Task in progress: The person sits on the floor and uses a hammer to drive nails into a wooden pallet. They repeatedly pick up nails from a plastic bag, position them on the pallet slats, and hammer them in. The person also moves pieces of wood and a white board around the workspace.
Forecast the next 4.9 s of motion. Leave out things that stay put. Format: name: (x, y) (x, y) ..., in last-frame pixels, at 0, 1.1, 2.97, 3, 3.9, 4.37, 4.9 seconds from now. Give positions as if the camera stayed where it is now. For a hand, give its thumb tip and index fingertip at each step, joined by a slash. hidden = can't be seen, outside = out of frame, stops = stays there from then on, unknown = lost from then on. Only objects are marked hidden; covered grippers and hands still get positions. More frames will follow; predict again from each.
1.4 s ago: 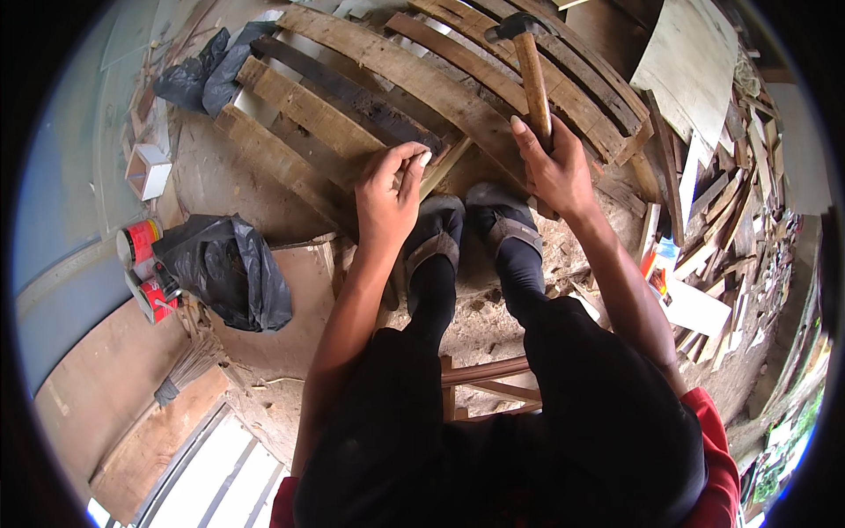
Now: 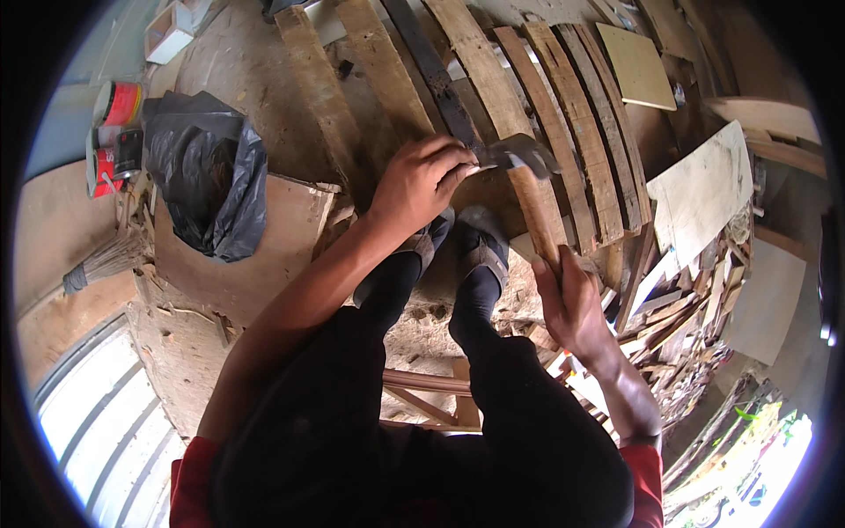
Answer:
claw hammer with wooden handle: (535, 207) (527, 208) (548, 219) (547, 221) (535, 215) (550, 217) (518, 206)
left hand: (469, 169)/(467, 159) (466, 170)/(466, 161) (470, 170)/(468, 165) (468, 172)/(468, 166) (469, 169)/(469, 159) (471, 170)/(467, 161) (457, 124)/(467, 102)

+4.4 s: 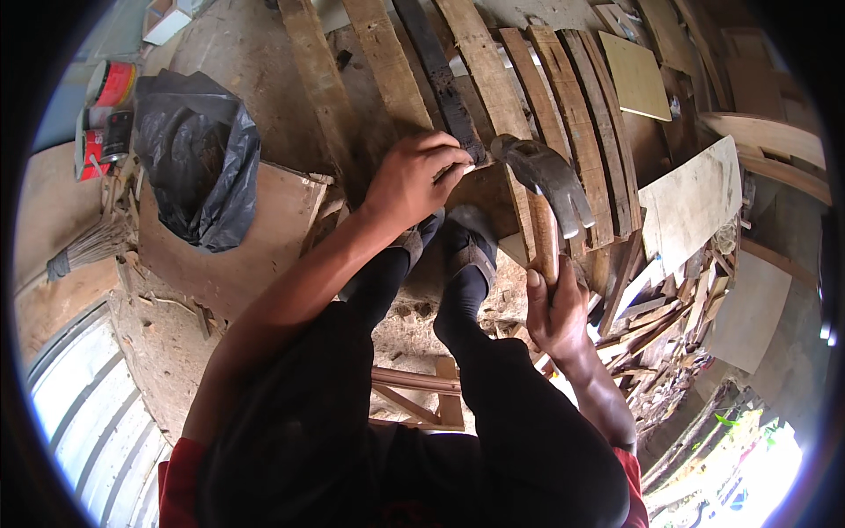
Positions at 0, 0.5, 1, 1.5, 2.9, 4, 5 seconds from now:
claw hammer with wooden handle: (544, 220) (513, 208) (519, 212) (533, 217) (500, 213) (555, 176) (549, 170)
left hand: (467, 169)/(463, 160) (457, 122)/(469, 101) (459, 125)/(468, 87) (460, 126)/(467, 88) (458, 126)/(468, 88) (265, 179)/(271, 162) (245, 237)/(230, 222)
right hand: (526, 276)/(539, 262) (520, 272)/(534, 262) (522, 274)/(535, 261) (522, 277)/(533, 264) (502, 274)/(514, 263) (544, 237)/(568, 206) (280, 221)/(258, 177)

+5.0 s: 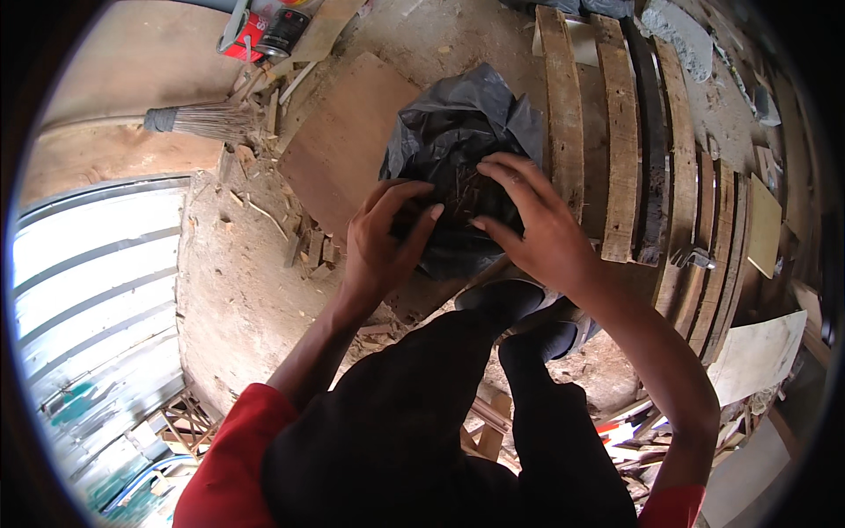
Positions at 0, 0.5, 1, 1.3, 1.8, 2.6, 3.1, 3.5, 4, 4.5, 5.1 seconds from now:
few rusty nails: hidden hidden hidden hidden hidden hidden hidden (425, 168) (461, 195) (506, 221) (540, 257)
left hand: (433, 213)/(424, 189) (464, 207)/(460, 177) (448, 177)/(453, 164) (441, 181)/(459, 168) (442, 182)/(460, 168) (466, 188)/(466, 170) (447, 181)/(439, 169) (408, 172)/(432, 151) (447, 195)/(458, 179) (502, 234)/(503, 208) (527, 253)/(532, 242)
right hand: (483, 221)/(488, 170) (488, 229)/(504, 176) (504, 223)/(487, 184) (505, 224)/(480, 186) (504, 218)/(488, 168) (504, 218)/(500, 167) (562, 207)/(562, 180) (582, 235)/(582, 219) (542, 256)/(540, 239) (507, 250)/(514, 234) (539, 280)/(552, 250)

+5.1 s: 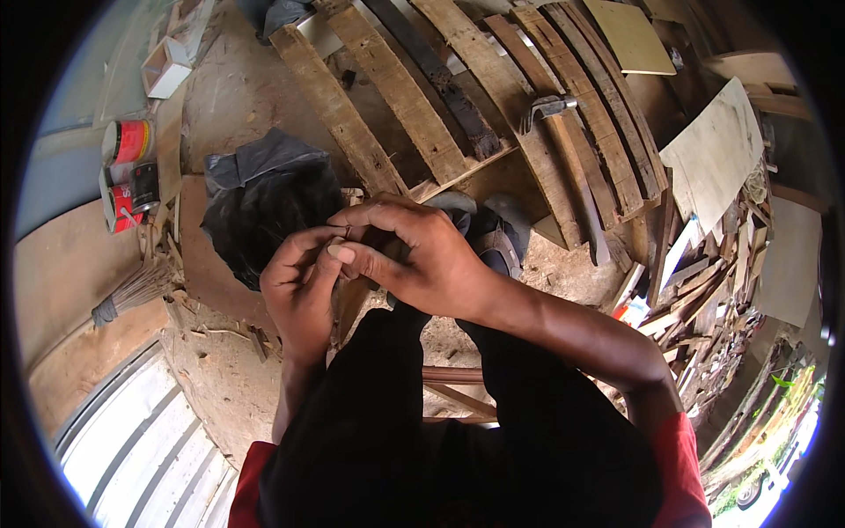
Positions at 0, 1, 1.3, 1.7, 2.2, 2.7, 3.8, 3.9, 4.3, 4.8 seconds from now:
claw hammer with wooden handle: (572, 158) (572, 158) (572, 158) (572, 158) (572, 158) (569, 154) (541, 87) (537, 91) (535, 94) (524, 25)
few rusty nails: (343, 238) (440, 176) (423, 176) (430, 177) (469, 233) (481, 99) outside outside outside outside
left hand: (334, 242)/(338, 230) (425, 181)/(432, 167) (402, 175)/(414, 164) (408, 178)/(419, 166) (462, 248)/(466, 225) (477, 104)/(479, 97) outside outside outside outside
right hand: (346, 258)/(345, 225) (475, 155)/(443, 187) (486, 156)/(450, 189) (457, 185)/(444, 192) (477, 244)/(479, 240) (569, 168)/(593, 146) (542, 95)/(546, 98) (539, 103)/(544, 103) (538, 107)/(542, 103) (523, 41)/(519, 38)

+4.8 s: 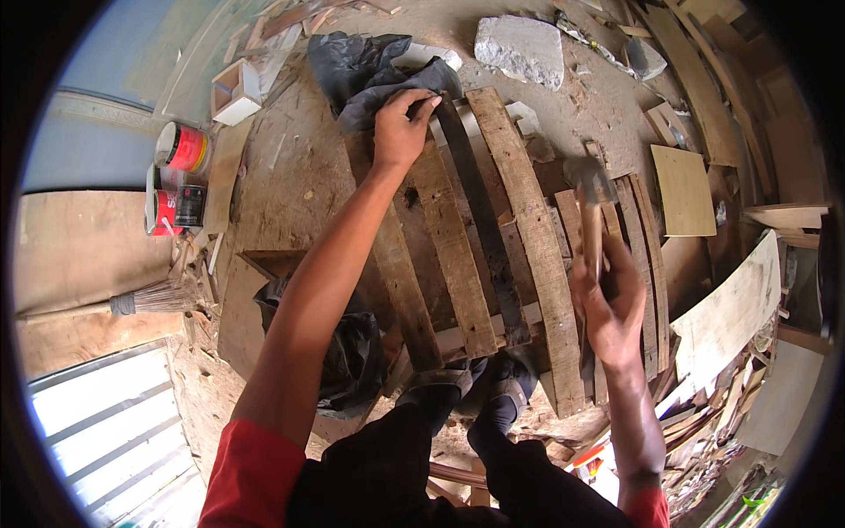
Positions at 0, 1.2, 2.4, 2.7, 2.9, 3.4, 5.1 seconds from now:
claw hammer with wooden handle: (591, 231) (468, 103) (473, 100) (465, 105) (481, 84) (473, 102) (470, 113)
right hand: (583, 263)/(582, 240) (481, 134)/(490, 106) (483, 135)/(494, 110) (483, 134)/(491, 110) (491, 118)/(501, 95) (489, 133)/(496, 109) (484, 146)/(494, 123)

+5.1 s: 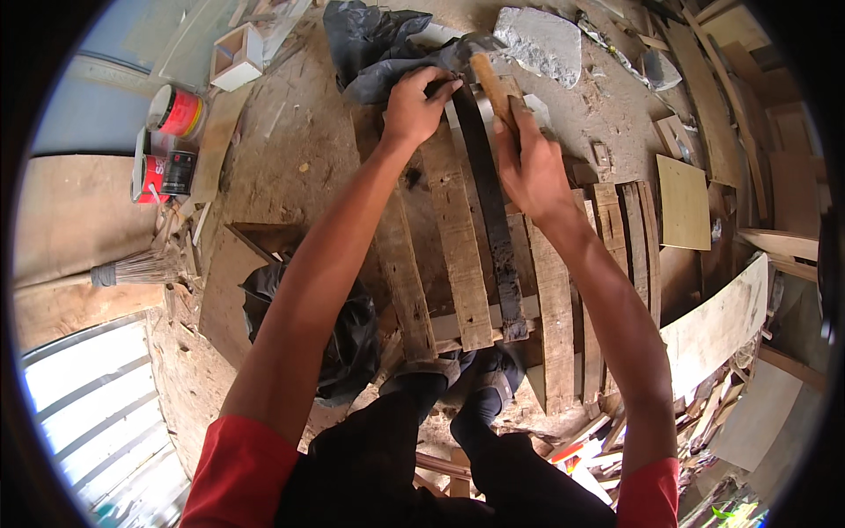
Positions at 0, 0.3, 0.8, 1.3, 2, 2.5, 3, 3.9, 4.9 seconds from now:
claw hammer with wooden handle: (494, 92) (507, 87) (501, 90) (507, 94) (504, 92) (506, 96) (501, 90) (508, 74) (514, 55)
left hand: (460, 83)/(448, 75) (431, 74)/(445, 64) (433, 76)/(445, 65) (472, 77)/(453, 66) (452, 87)/(449, 66) (435, 74)/(450, 64) (437, 74)/(450, 64) (438, 72)/(444, 57) (435, 72)/(441, 54)
right hand: (500, 128)/(511, 106) (508, 123)/(519, 104) (509, 128)/(517, 105) (515, 125)/(524, 108) (507, 128)/(518, 105) (512, 129)/(522, 109) (507, 123)/(516, 104) (505, 115)/(515, 92) (517, 90)/(527, 86)

